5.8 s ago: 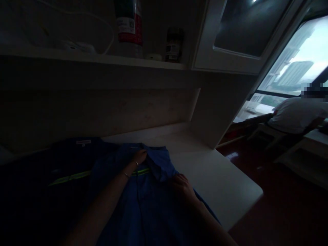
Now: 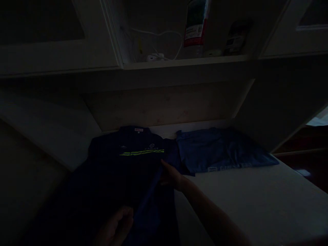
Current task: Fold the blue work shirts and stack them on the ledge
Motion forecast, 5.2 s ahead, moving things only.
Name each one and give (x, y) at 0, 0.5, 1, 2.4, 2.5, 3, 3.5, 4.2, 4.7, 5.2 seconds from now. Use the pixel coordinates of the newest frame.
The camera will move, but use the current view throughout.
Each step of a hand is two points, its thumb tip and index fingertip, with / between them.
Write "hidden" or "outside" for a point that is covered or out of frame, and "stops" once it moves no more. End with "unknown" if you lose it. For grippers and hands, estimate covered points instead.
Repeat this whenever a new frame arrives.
navy work shirt with thin green stripes: (136, 184) (152, 185) (177, 193) (174, 183) (173, 183) (172, 173) (173, 179) (174, 187) (176, 185) (184, 183)
right hand: (163, 160)/(156, 168) (177, 129)/(177, 123) unknown

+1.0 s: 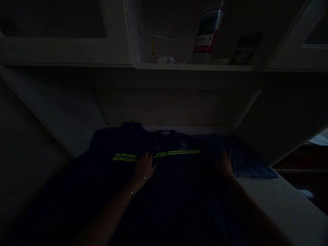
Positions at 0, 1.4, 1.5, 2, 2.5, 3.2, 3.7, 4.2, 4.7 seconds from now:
navy work shirt with thin green stripes: (172, 191) (169, 181) (169, 181) (169, 173) (169, 178) (169, 186) (172, 184) (179, 184) (176, 183)
left hand: (154, 164)/(153, 156) (128, 169)/(122, 171) (130, 167)/(123, 170) (133, 155)/(134, 151) (117, 166)/(114, 166) (118, 159)/(118, 156) (155, 158)/(154, 151) (152, 161)/(152, 155) (152, 161)/(152, 155)

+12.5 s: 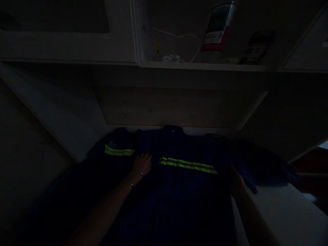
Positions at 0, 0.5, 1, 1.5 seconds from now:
navy work shirt with wide green stripes: (177, 191) (171, 190) (164, 188) (166, 188)

